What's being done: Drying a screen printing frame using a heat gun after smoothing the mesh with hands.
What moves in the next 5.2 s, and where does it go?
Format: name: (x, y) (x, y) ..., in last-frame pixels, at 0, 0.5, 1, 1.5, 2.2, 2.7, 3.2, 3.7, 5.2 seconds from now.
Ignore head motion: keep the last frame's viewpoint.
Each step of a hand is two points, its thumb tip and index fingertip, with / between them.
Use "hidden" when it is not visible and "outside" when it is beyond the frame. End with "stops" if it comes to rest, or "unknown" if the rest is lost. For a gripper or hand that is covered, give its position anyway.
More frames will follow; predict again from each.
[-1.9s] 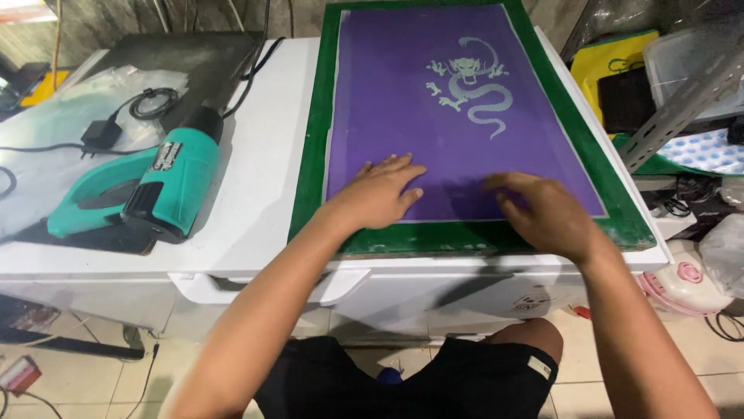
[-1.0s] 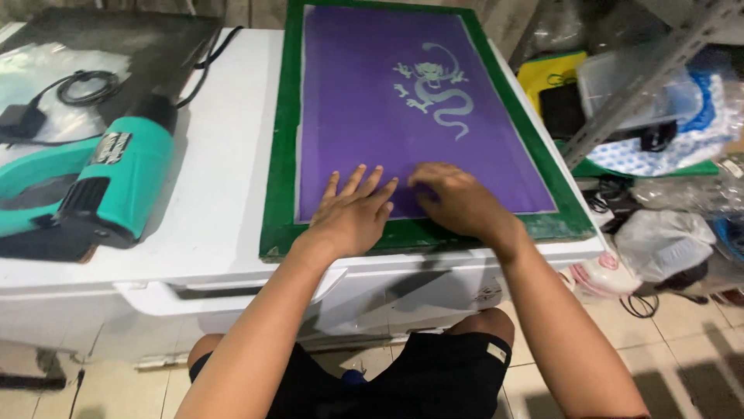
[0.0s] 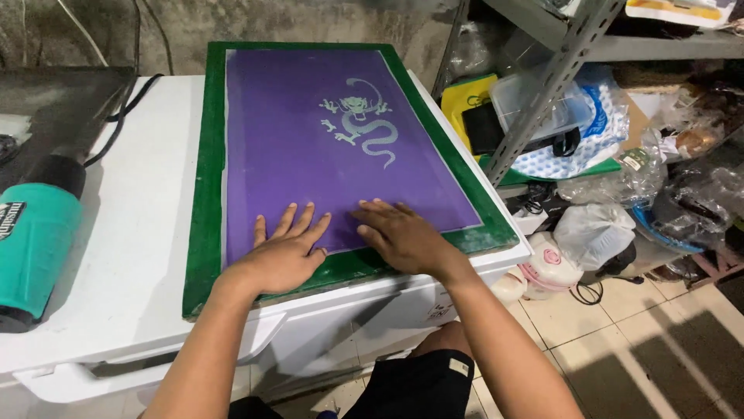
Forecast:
left hand: (322, 250)/(326, 217) (325, 249)/(325, 219) (323, 251)/(325, 218) (323, 250)/(325, 217) (324, 250)/(328, 216) (323, 253)/(329, 218) (333, 247)/(329, 219) (342, 244)/(328, 221) (342, 244)/(328, 215)
right hand: (357, 227)/(351, 217) (441, 179)/(428, 178) (429, 173)/(416, 164) (442, 178)/(418, 172) (448, 184)/(422, 170) (342, 239)/(328, 233) (477, 217)/(476, 212) (385, 254)/(386, 233) (448, 257)/(460, 211)

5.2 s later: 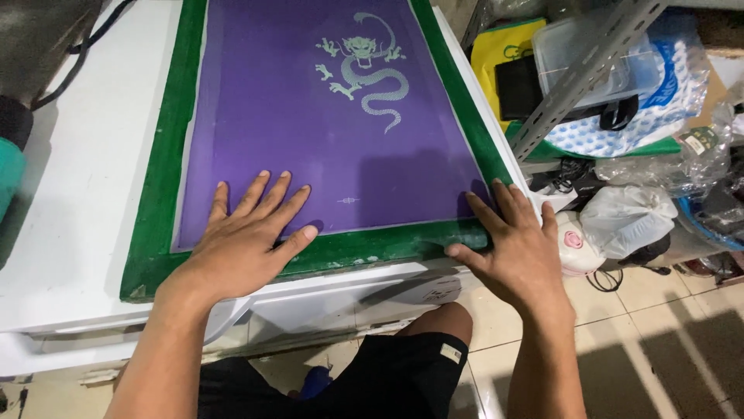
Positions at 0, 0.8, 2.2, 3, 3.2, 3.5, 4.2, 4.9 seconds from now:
teal heat gun: (9, 157) (9, 157) (9, 157) (9, 157) (9, 157) (9, 157) (7, 171) outside
left hand: (314, 228)/(308, 187) (314, 228)/(308, 186) (321, 225)/(310, 186) (295, 124)/(327, 76) (311, 191)/(354, 132) (117, 206)/(128, 153) (66, 221)/outside outside
right hand: (448, 249)/(470, 194) (443, 260)/(449, 208) (428, 235)/(432, 192) (225, 147)/(208, 70) (363, 112)/(345, 80) (293, 156)/(286, 116) (147, 238)/(130, 200) outside

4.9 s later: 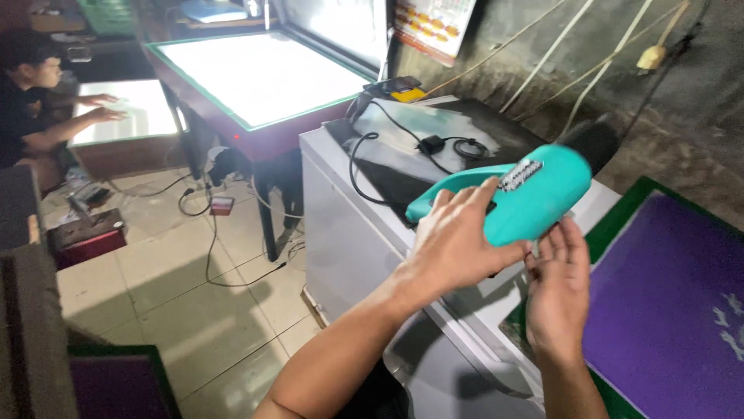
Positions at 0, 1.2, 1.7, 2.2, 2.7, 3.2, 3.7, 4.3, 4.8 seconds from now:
teal heat gun: (517, 196) outside outside outside outside outside outside outside outside
left hand: (524, 247)/(495, 175) outside outside unknown
right hand: (550, 248)/(568, 223) outside outside outside outside outside outside outside outside

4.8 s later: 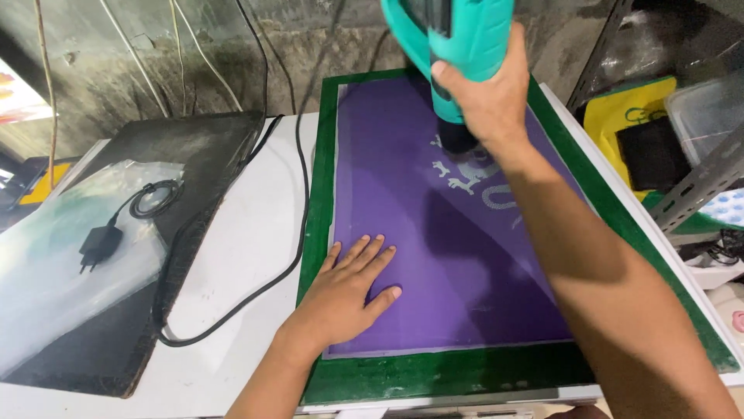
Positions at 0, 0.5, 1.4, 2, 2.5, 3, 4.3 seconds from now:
teal heat gun: (459, 41) (468, 55) (435, 28) (424, 35) (438, 26) (445, 50) (483, 64)
left hand: (396, 290)/(393, 249) (395, 294)/(393, 251) (396, 302)/(391, 252) (394, 302)/(390, 252) (393, 301)/(389, 252) stops
right hand: (440, 64)/(482, 32) (453, 59)/(486, 33) (421, 30)/outside (408, 46)/(446, 6) (420, 47)/(459, 12) (436, 44)/(465, 21) (511, 34)/(498, 27)

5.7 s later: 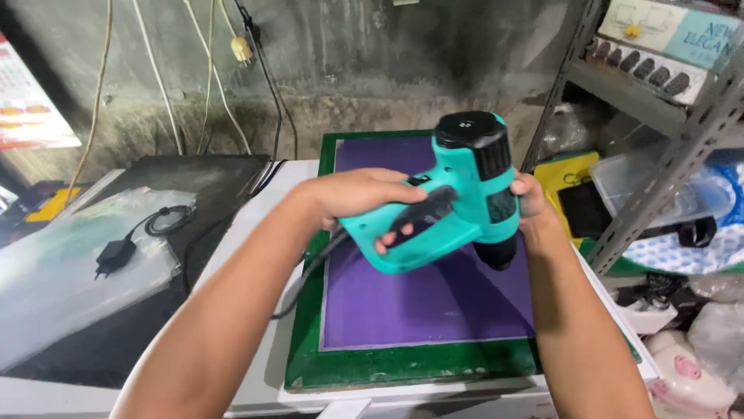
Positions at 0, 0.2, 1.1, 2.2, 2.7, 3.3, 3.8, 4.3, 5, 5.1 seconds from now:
teal heat gun: (453, 198) (465, 192) (526, 150) (540, 145) (525, 143) (532, 152) (547, 153) (541, 155) (527, 159) (529, 161)
left hand: (424, 198)/(429, 206) (452, 183)/(447, 205) (532, 273)/(512, 219) unknown
right hand: (506, 191)/(473, 171) (516, 165)/(487, 152) (530, 160)/(520, 166) (538, 153)/(595, 153) (524, 156)/(569, 141) (536, 165)/(569, 150) (550, 166)/(573, 151) (541, 171)/(573, 164) (526, 174)/(547, 148) (524, 176)/(531, 145)

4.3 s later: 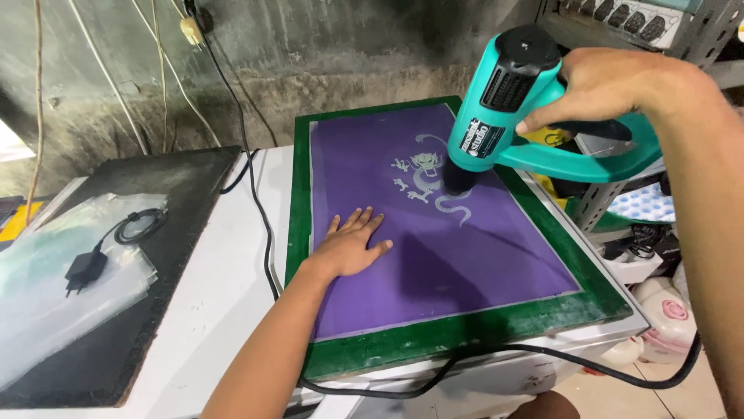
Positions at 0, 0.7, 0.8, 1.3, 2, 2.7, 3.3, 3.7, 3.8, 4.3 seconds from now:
teal heat gun: (517, 116) (503, 122) (505, 123) (474, 96) (462, 87) (447, 94) (444, 96) (453, 106) (453, 106) (461, 99)
left hand: (391, 242)/(382, 215) (391, 243)/(381, 216) (391, 243)/(382, 216) (387, 243)/(380, 217) (413, 267)/(411, 235) (385, 242)/(374, 217) (390, 248)/(373, 217) stops
right hand: (518, 133)/(551, 123) (503, 138)/(522, 108) (501, 140)/(507, 107) (465, 106)/(519, 95) (448, 93)/(461, 79) (433, 97)/(461, 92) (431, 102)/(461, 98) (443, 107)/(459, 90) (444, 107)/(456, 87) (443, 110)/(491, 107)

